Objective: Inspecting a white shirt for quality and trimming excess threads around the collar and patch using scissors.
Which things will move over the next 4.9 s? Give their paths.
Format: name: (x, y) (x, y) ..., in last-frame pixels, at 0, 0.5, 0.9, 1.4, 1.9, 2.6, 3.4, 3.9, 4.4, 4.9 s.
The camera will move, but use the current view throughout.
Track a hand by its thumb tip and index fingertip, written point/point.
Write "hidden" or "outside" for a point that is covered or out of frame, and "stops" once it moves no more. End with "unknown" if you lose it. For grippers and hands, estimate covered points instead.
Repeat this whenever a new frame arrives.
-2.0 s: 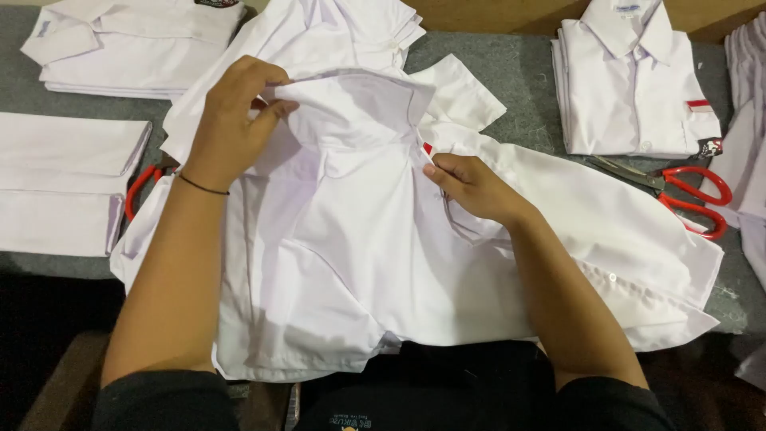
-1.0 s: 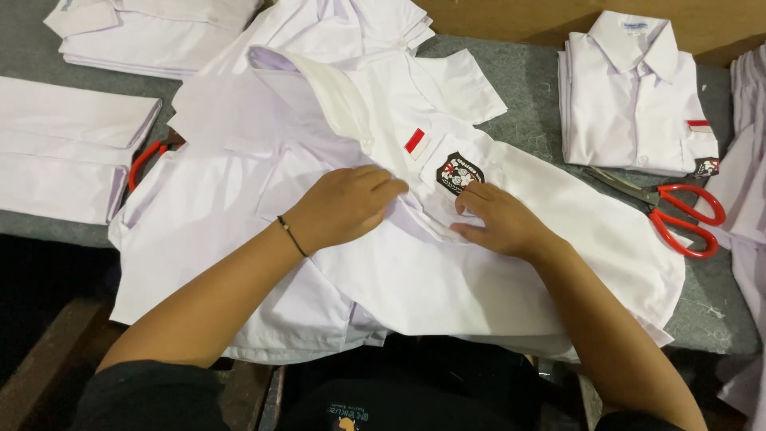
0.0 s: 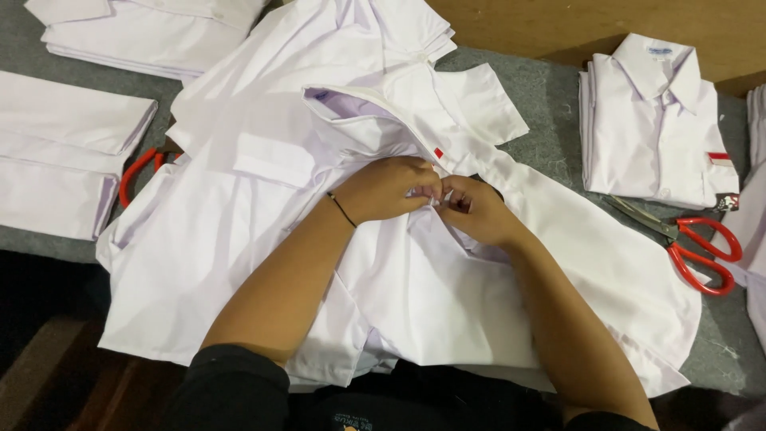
left hand: (429, 204)/(432, 199) (438, 190)/(441, 183) (443, 191)/(444, 180) (443, 195)/(443, 177) (441, 188)/(443, 183) (433, 187)/(438, 179) (434, 181)/(433, 119) (439, 194)/(447, 161) (394, 112)/(425, 111) (394, 129)/(403, 145)
right hand: (442, 210)/(439, 199) (442, 195)/(440, 186) (448, 192)/(445, 179) (446, 193)/(447, 180) (452, 193)/(456, 180) (449, 192)/(454, 172) (453, 189)/(455, 189) (451, 184)/(459, 174) (453, 183)/(453, 176) (424, 171)/(423, 151)

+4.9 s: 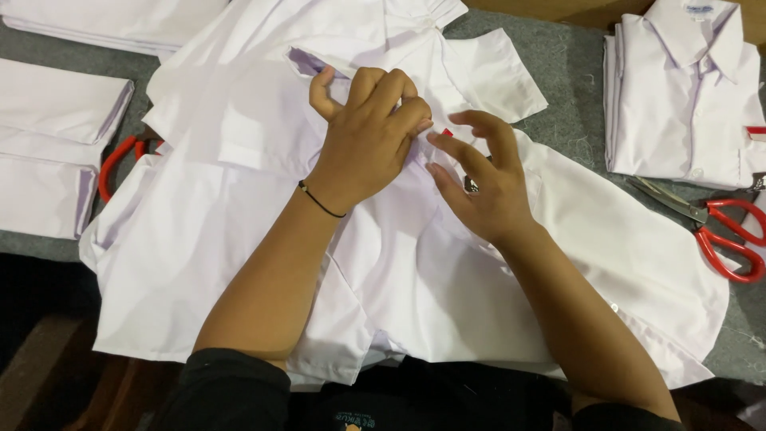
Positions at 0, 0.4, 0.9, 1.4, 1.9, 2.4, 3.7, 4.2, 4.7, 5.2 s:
left hand: (398, 113)/(410, 132) (401, 120)/(404, 140) (392, 132)/(406, 147) (390, 131)/(407, 144) (397, 130)/(408, 146) (397, 126)/(411, 139) (427, 134)/(425, 147) (424, 133)/(423, 150) (420, 133)/(422, 147) (419, 108)/(420, 125)
right hand: (434, 161)/(432, 139) (438, 149)/(433, 136) (424, 147)/(424, 148) (439, 151)/(443, 145) (439, 140)/(439, 143) (454, 162)/(455, 159) (456, 146)/(458, 137) (445, 144)/(447, 143) (486, 129)/(482, 138) (585, 103)/(608, 95)

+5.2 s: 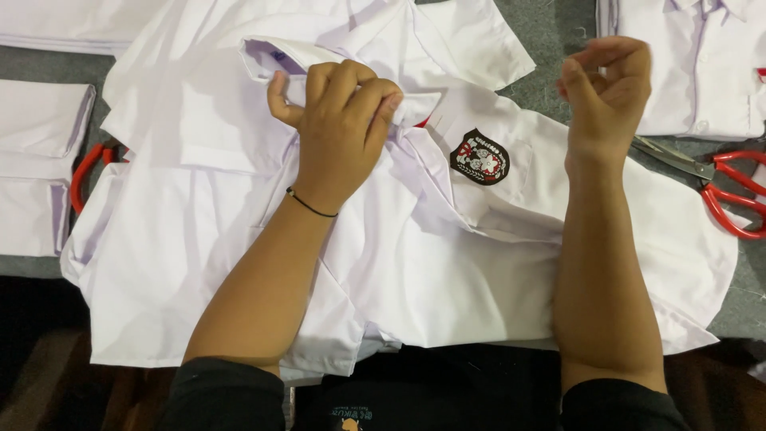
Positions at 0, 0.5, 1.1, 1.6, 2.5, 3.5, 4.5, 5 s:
white shirt with black patch: (443, 218) (453, 220) (459, 229) (449, 221) (451, 216) stops
left hand: (383, 89)/(388, 107) (380, 84)/(395, 82) (426, 169)/(431, 171) (422, 184)/(431, 170) (443, 163)/(439, 169) (436, 153)/(430, 166) (430, 154)/(431, 151) (430, 154)/(432, 160)
right hand: (570, 64)/(594, 52) (483, 239)/(469, 197) (546, 187)/(541, 185) (445, 176)/(440, 150) (445, 163)/(444, 163) (440, 172)/(444, 155) (444, 163)/(447, 153) (447, 159)/(450, 158)

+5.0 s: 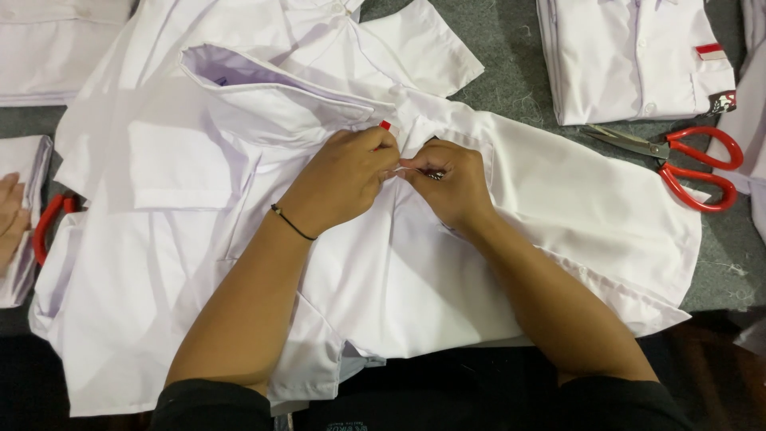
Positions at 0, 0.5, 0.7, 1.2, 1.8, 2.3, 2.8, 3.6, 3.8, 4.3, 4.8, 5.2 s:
white shirt with black patch: (412, 223) (411, 223) (411, 224) (421, 220) (427, 225) (431, 223) (432, 226) (433, 213) (435, 210) (440, 208) stops
left hand: (385, 168)/(389, 173) (382, 167)/(385, 178) (386, 166)/(390, 169) (369, 148)/(375, 137) (407, 170)/(423, 147) (440, 207)/(451, 190) (439, 209)/(446, 197) (450, 206)/(449, 203) (451, 199)/(450, 201) (462, 194)/(457, 199) (459, 190)/(458, 199) (463, 186)/(465, 198)
right hand: (402, 172)/(405, 170) (405, 165)/(402, 165) (403, 167)/(403, 163) (470, 215)/(472, 209) (542, 259)/(530, 234) (581, 225)/(581, 214) (479, 240)/(479, 210) (459, 205)/(452, 199) (460, 198)/(456, 195) (472, 205)/(466, 194) (477, 198)/(468, 196) (477, 193)/(465, 197)

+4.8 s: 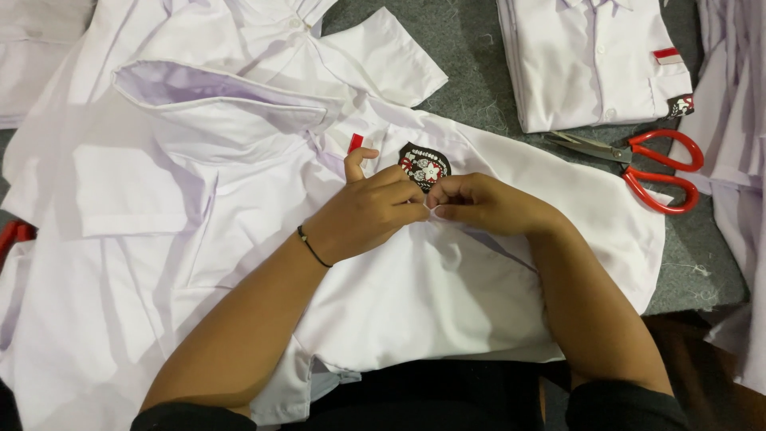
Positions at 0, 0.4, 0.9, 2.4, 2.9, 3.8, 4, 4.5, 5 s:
right hand: (440, 210)/(431, 209) (440, 206)/(430, 210) (443, 206)/(437, 208) (434, 219)/(434, 210) (429, 215)/(433, 212) (435, 205)/(436, 206) (434, 206)/(436, 206) (430, 210)/(432, 210) (436, 154)/(433, 144)

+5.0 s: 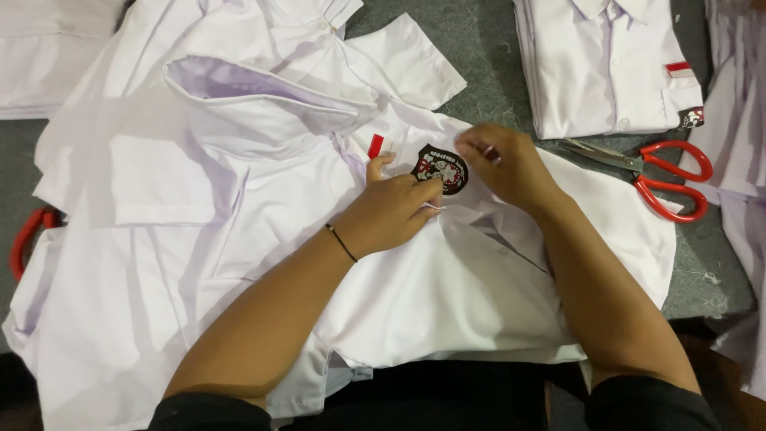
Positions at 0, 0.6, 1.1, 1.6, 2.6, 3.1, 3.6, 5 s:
left hand: (430, 210)/(440, 197) (429, 212)/(436, 196) (434, 211)/(430, 204) (430, 213)/(431, 208) (396, 197)/(407, 211) (395, 203)/(407, 216) (431, 203)/(424, 208) (489, 228)/(492, 221)
right hand: (459, 153)/(457, 144) (462, 105)/(464, 103) (513, 81)/(510, 86) (488, 242)/(492, 195) (639, 276)/(612, 254) (697, 304)/(675, 279) (644, 295)/(645, 282) (489, 252)/(497, 242)

